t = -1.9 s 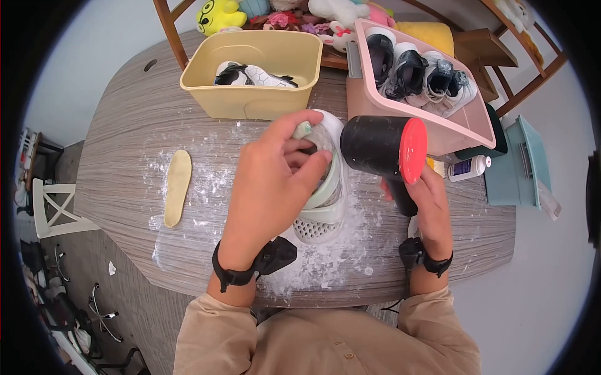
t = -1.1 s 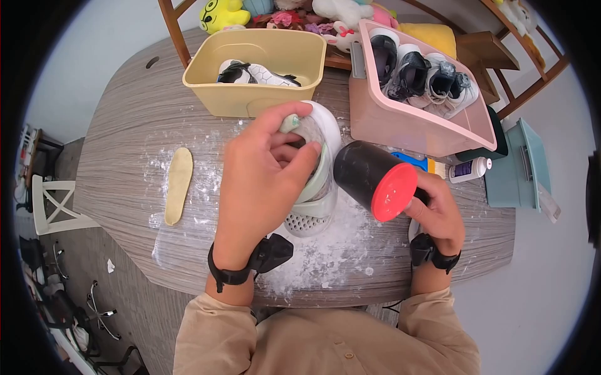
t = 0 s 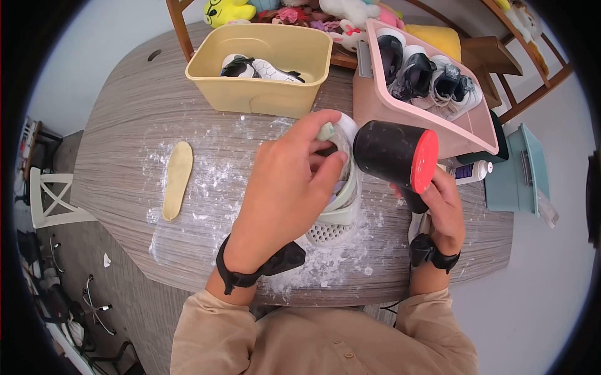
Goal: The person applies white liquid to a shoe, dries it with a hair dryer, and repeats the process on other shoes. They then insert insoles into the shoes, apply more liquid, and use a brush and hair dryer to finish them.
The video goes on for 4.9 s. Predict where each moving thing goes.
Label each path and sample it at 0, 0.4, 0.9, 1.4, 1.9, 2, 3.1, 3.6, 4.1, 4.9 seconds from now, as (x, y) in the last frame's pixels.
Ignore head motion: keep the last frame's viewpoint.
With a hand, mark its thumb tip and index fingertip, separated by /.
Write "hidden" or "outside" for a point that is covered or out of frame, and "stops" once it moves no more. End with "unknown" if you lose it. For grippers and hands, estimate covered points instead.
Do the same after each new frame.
white and mint green sneaker: (342, 184) (341, 182) (338, 178) (339, 176) (333, 172) (332, 173) (329, 167) (327, 167) stops
black and red hair dryer: (396, 159) (397, 161) (393, 155) (393, 158) (391, 163) (391, 163) (388, 166) (389, 170) stops
left hand: (338, 158)/(337, 118) (336, 155)/(333, 113) (331, 156)/(331, 114) (332, 153)/(328, 113) (326, 148)/(320, 108) (325, 147)/(319, 107) (325, 140)/(312, 101) (322, 140)/(310, 101) (322, 142)/(311, 101) (317, 139)/(308, 98)
right hand: (419, 182)/(402, 175) (419, 186)/(403, 173) (416, 181)/(399, 171) (415, 184)/(401, 175) (412, 189)/(399, 178) (412, 190)/(400, 178) (411, 194)/(399, 178) (414, 195)/(400, 179) stops

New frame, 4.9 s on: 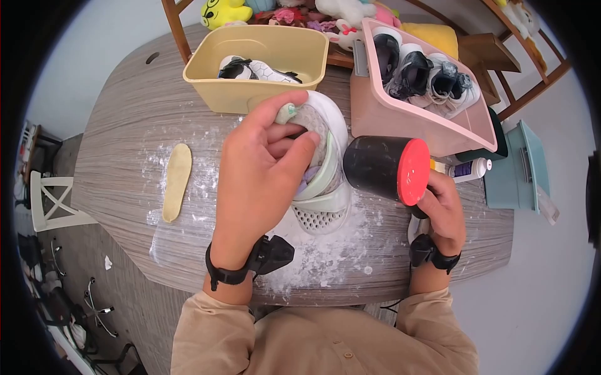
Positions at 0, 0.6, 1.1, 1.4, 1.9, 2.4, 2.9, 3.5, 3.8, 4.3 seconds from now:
white and mint green sneaker: (320, 165) (321, 166) (318, 164) (316, 163) (318, 164) (320, 164) (324, 167) (317, 146) (326, 148) (329, 154)
black and red hair dryer: (388, 171) (388, 172) (389, 172) (388, 178) (387, 175) (389, 172) (394, 163) (399, 153) (391, 125) (400, 147)
right hand: (413, 191)/(398, 182) (414, 193)/(400, 184) (416, 192)/(400, 184) (415, 195)/(402, 188) (414, 194)/(399, 185) (416, 193)/(401, 183) (418, 188)/(401, 179) (426, 177)/(404, 171) (413, 150)/(387, 147) (428, 172)/(401, 162)

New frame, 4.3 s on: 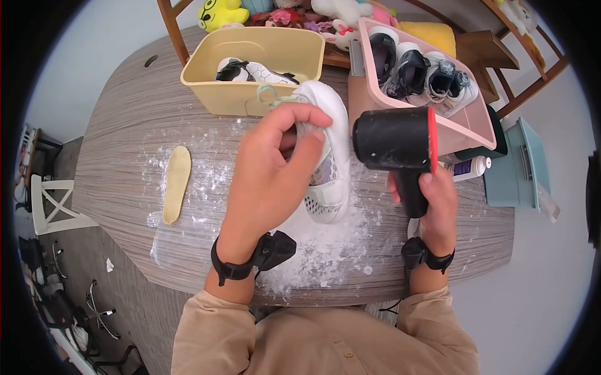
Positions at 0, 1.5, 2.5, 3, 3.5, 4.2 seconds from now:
white and mint green sneaker: (325, 155) (323, 149) (315, 138) (319, 143) (315, 138) (312, 133)
black and red hair dryer: (396, 146) (393, 152) (391, 156) (391, 158) (391, 162) (388, 172)
left hand: (313, 141)/(322, 120) (335, 159)/(309, 98) (327, 156)/(292, 80) (322, 151)/(317, 118) (316, 147)/(310, 109) (314, 141)/(304, 107)
right hand: (425, 171)/(398, 161) (416, 179)/(398, 167) (411, 179)/(399, 173) (410, 180)/(398, 175) (410, 187)/(401, 179) (411, 197)/(398, 180)

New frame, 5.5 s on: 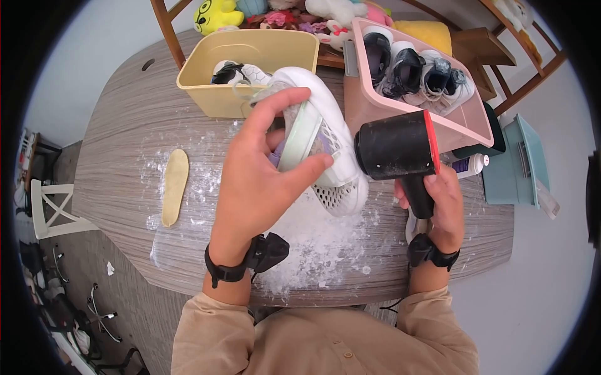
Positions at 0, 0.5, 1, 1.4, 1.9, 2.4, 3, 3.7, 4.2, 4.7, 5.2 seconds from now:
white and mint green sneaker: (317, 139) (321, 142) (320, 139) (306, 135) (320, 137) (304, 127) (312, 136) (306, 133) stops
black and red hair dryer: (398, 152) (400, 154) (399, 152) (397, 161) (400, 156) (401, 161) (396, 158) (393, 160) (393, 163) (390, 166) (392, 173)
left hand: (327, 157)/(307, 96) (326, 160)/(318, 115) (324, 182)/(327, 113) (304, 160)/(317, 128) (310, 168)/(308, 143) (305, 146)/(281, 127) (314, 152)/(293, 130) (306, 149)/(288, 126) (308, 148)/(289, 123) stops
right hand: (428, 171)/(401, 169) (430, 177)/(405, 171) (430, 170)/(404, 167) (424, 180)/(404, 176) (427, 177)/(405, 172) (427, 182)/(408, 177) (419, 178)/(404, 173) (417, 180)/(402, 176) (416, 182)/(402, 180) (412, 185)/(400, 180) (414, 198)/(403, 178)

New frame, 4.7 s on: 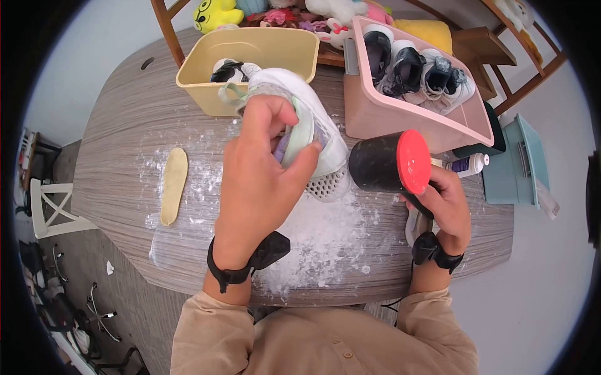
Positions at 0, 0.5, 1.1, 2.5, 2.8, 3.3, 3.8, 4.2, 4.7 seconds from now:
white and mint green sneaker: (304, 132) (302, 133) (304, 138) (298, 134) (297, 134) (298, 140) (297, 138) (291, 136) (290, 134)
left hand: (307, 147)/(288, 122) (307, 143)/(286, 119) (308, 143)/(292, 121) (308, 138)/(291, 120) (313, 145)/(293, 119) (299, 152)/(292, 121) (297, 147)/(287, 120) (292, 142)/(280, 116) (291, 137)/(276, 115)
right hand: (413, 184)/(401, 179) (415, 197)/(404, 177) (418, 181)/(405, 174) (415, 188)/(403, 176) (414, 185)/(401, 173) (413, 184)/(403, 173) (413, 184)/(404, 173) (413, 186)/(404, 175) (414, 192)/(404, 174)

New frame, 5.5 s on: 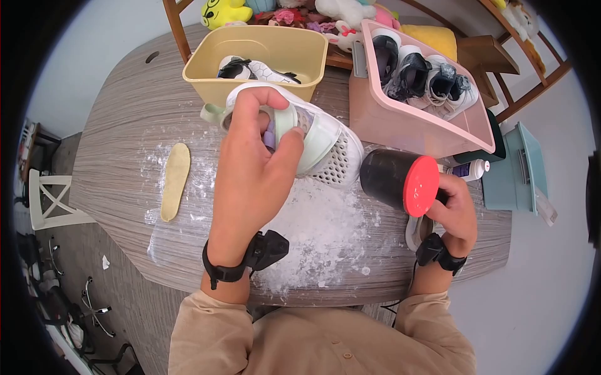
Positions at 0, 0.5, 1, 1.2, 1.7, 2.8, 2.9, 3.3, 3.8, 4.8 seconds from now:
white and mint green sneaker: (298, 129) (298, 130) (298, 129) (298, 128) (295, 128) (307, 136) (309, 136) (315, 136) (320, 138) (314, 140)
black and red hair dryer: (400, 182) (400, 174) (405, 175) (405, 179) (403, 188) (406, 177) (406, 176) (406, 172) (406, 162) (407, 168)
left hand: (298, 129)/(283, 106) (292, 134)/(280, 110) (293, 128)/(278, 104) (293, 126)/(278, 103) (290, 126)/(275, 101) (305, 147)/(296, 113) (308, 148)/(298, 113) (311, 153)/(305, 115) (314, 159)/(312, 116) (311, 151)/(304, 114)
right hand: (421, 205)/(412, 183) (421, 198)/(412, 179) (424, 199)/(417, 183) (424, 201)/(417, 185) (424, 210)/(414, 187) (426, 200)/(419, 187) (426, 199)/(419, 186) (426, 193)/(416, 186) (431, 184)/(414, 179) (430, 187)/(416, 182)

